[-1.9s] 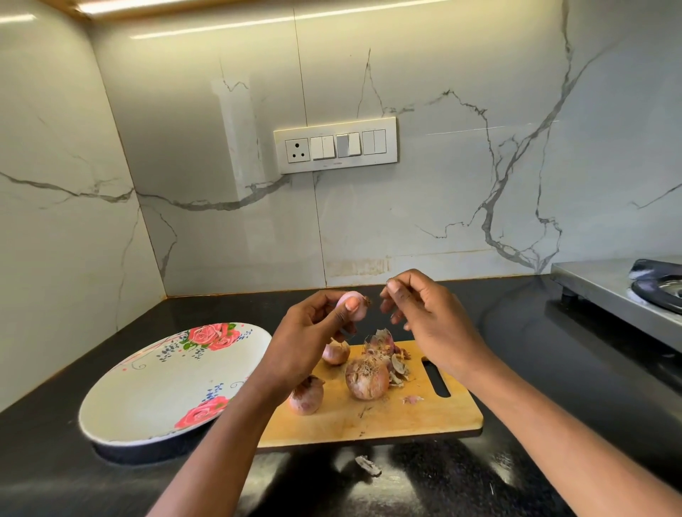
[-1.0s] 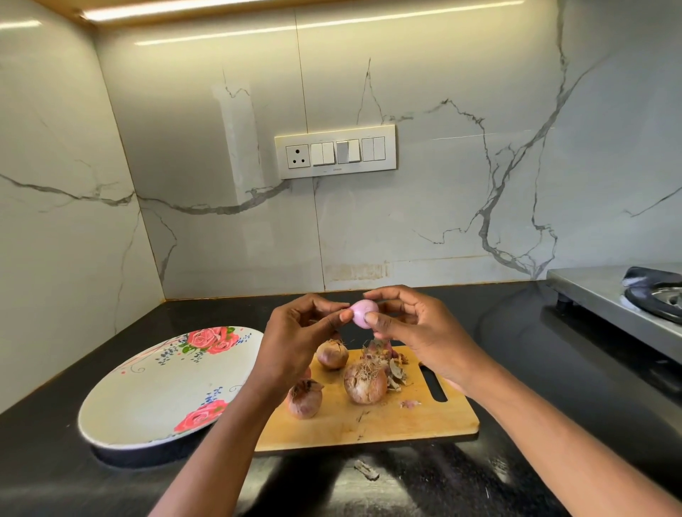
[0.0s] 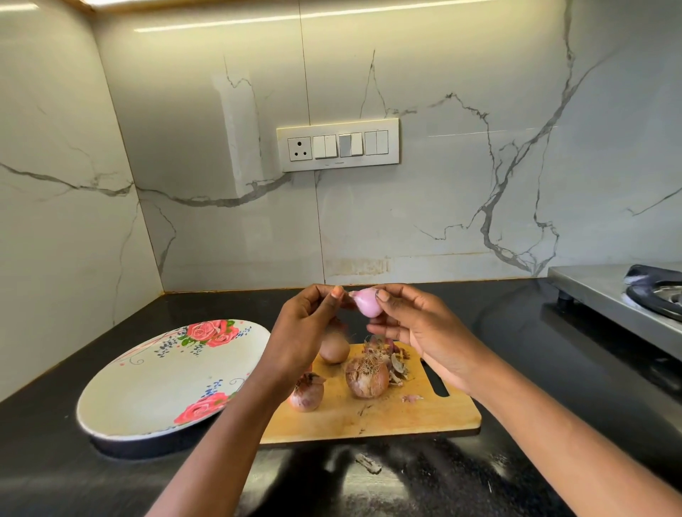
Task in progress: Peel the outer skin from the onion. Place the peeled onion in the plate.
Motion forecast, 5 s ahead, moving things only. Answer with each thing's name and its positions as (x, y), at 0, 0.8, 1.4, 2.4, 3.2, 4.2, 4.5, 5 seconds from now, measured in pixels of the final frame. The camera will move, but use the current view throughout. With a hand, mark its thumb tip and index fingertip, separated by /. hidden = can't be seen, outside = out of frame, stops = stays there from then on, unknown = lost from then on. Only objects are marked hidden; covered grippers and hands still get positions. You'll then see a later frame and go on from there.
small pink onion: (369, 302) (371, 305) (360, 307) (359, 310) (181, 365) (193, 366) stops
left hand: (338, 290)/(351, 297) (349, 308)/(354, 298) (341, 298)/(349, 298) (311, 292)/(313, 293) (125, 362)/(133, 353) (339, 311)/(340, 305) (338, 306)/(341, 300) (346, 320)/(353, 316)
right hand: (379, 298)/(366, 294) (381, 300)/(367, 298) (354, 328)/(363, 291) (348, 325)/(354, 293) (175, 370)/(176, 347) (375, 320)/(368, 316) (373, 327)/(369, 328) (361, 395)/(351, 353)

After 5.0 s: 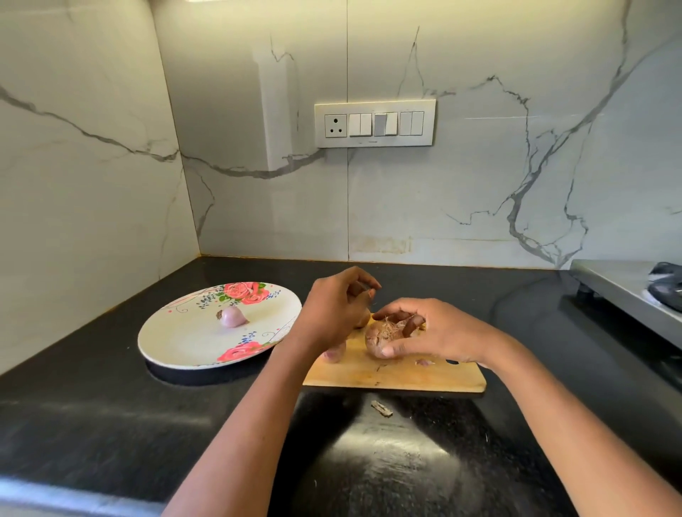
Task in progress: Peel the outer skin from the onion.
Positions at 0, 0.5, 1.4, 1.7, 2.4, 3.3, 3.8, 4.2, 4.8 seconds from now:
large brown-skinned onion: (385, 338) (390, 300) (380, 285) (384, 284) (374, 277) (374, 278) (375, 279) (360, 271) (372, 286)
left hand: (370, 289)/(377, 285) (404, 308)/(386, 280) (372, 274)/(392, 269) (401, 297)/(387, 275) (368, 266)/(377, 271) (361, 258)/(384, 277) (359, 264)/(383, 275) (344, 258)/(367, 271) (366, 271)/(385, 276)
right hand: (379, 353)/(373, 318) (382, 320)/(388, 279) (380, 292)/(386, 266) (395, 276)/(391, 269) (383, 290)/(389, 267) (391, 270)/(387, 263) (392, 271)/(392, 270) (412, 267)/(408, 264) (386, 284)/(382, 267)

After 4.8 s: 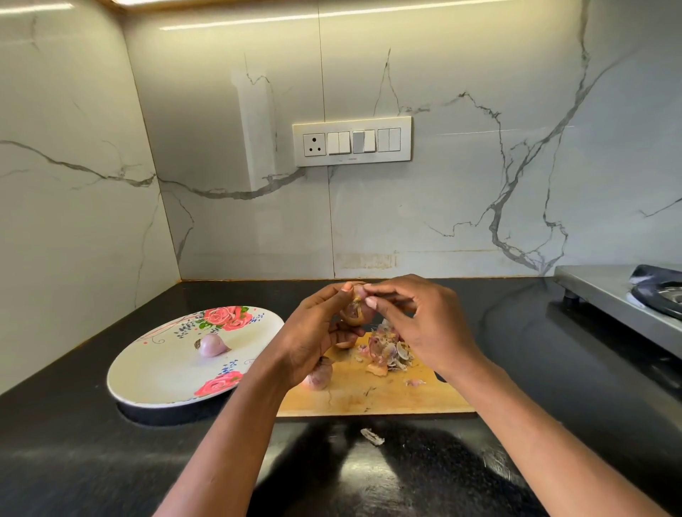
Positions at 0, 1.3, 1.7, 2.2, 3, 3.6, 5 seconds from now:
left hand: (349, 290)/(369, 293) (351, 287)/(361, 288) (352, 290)/(361, 289) (350, 289)/(363, 278) (345, 290)/(362, 285) (340, 284)/(352, 282) (344, 291)/(361, 290)
right hand: (370, 302)/(365, 285) (369, 299)/(367, 285) (373, 299)/(372, 275) (366, 316)/(373, 289) (375, 303)/(376, 294) (372, 310)/(373, 284) (367, 310)/(366, 282)

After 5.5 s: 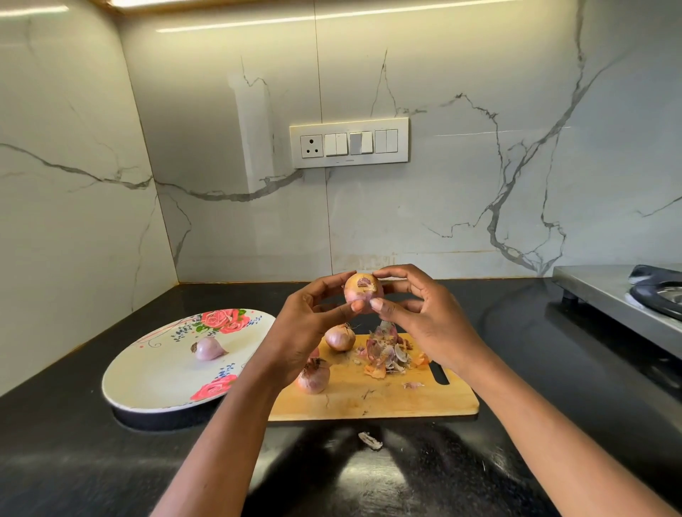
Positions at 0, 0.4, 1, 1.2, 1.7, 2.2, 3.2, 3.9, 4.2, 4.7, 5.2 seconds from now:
large brown-skinned onion: (363, 292) (365, 294) (365, 291) (362, 292) (365, 300) (365, 305) (372, 307) (361, 305) (361, 306) (363, 306) (358, 291)
left hand: (361, 305)/(360, 276) (364, 310)/(359, 276) (361, 304)/(356, 276) (356, 296)/(357, 277) (366, 307)/(368, 284) (362, 299)/(373, 288) (367, 307)/(372, 290) (356, 300)/(359, 291) (359, 303)/(360, 292) (358, 304)/(363, 293) (346, 290)/(356, 275)
right hand: (371, 303)/(375, 274) (372, 300)/(373, 275) (378, 290)/(381, 279) (378, 293)/(375, 272) (384, 292)/(379, 276) (384, 292)/(379, 282) (410, 282)/(407, 287) (377, 297)/(373, 284) (377, 298)/(373, 286) (383, 298)/(379, 289) (401, 306)/(396, 303)

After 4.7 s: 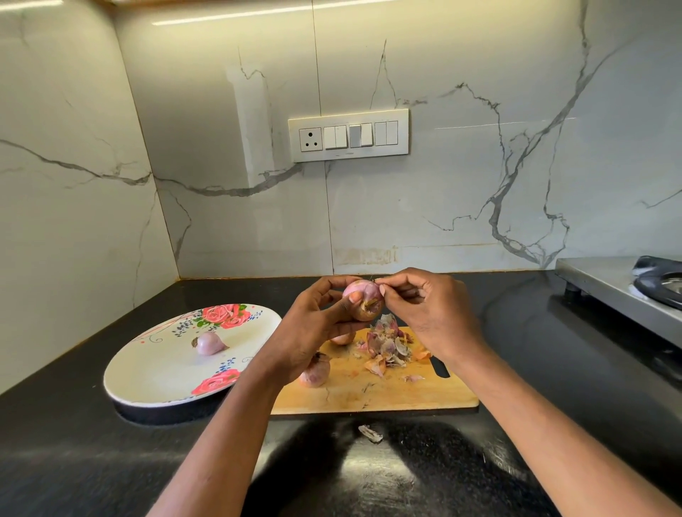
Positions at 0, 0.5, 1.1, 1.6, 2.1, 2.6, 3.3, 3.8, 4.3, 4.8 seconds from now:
large brown-skinned onion: (362, 300) (358, 284) (363, 291) (361, 295) (360, 291) (359, 294) (363, 301) (361, 297) (369, 300) (365, 286)
left hand: (357, 298)/(362, 286) (345, 283)/(355, 268) (358, 293)/(362, 272) (357, 298)/(362, 278) (355, 295)/(361, 272) (359, 300)/(358, 275) (363, 312)/(360, 284) (363, 306)/(357, 279) (368, 312)/(364, 284) (367, 309)/(354, 273)
right hand: (383, 291)/(378, 282) (402, 300)/(396, 297) (380, 286)/(377, 272) (380, 287)/(375, 274) (404, 286)/(387, 285) (380, 285)/(378, 284) (383, 290)/(376, 285) (376, 294)/(374, 286) (403, 279)/(400, 282) (381, 286)/(378, 273)

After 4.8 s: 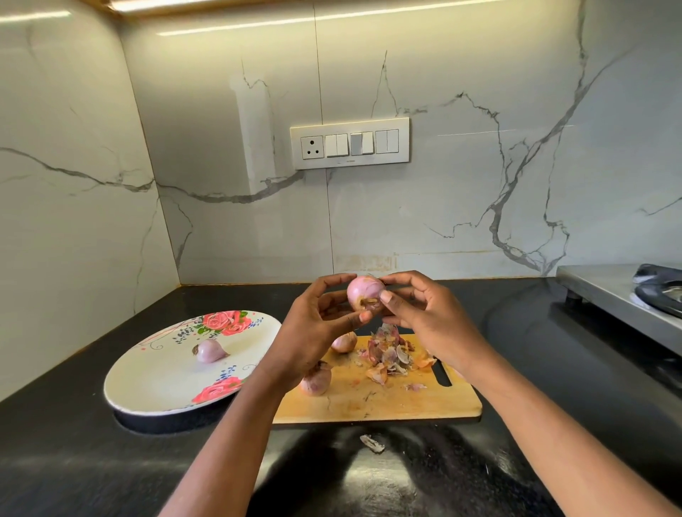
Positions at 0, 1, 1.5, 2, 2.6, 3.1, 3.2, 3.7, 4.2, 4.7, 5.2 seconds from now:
large brown-skinned onion: (367, 294) (364, 306) (362, 305) (361, 301) (361, 299) (359, 292) (353, 291) (352, 295) (353, 298) (363, 307) (366, 310)
left hand: (368, 317)/(356, 281) (363, 308)/(364, 282) (360, 307)/(363, 282) (363, 305)/(363, 276) (361, 303)/(360, 278) (351, 293)/(356, 271) (344, 289)/(352, 270) (355, 299)/(354, 274) (361, 308)/(355, 279) (365, 313)/(357, 291) (367, 312)/(361, 295)
right hand: (382, 294)/(379, 281) (379, 303)/(375, 289) (378, 299)/(377, 290) (377, 302)/(376, 292) (379, 291)/(387, 287) (395, 299)/(400, 293) (395, 296)/(391, 288) (372, 311)/(371, 296) (373, 334)/(370, 330) (380, 300)/(373, 285) (384, 294)/(380, 286)

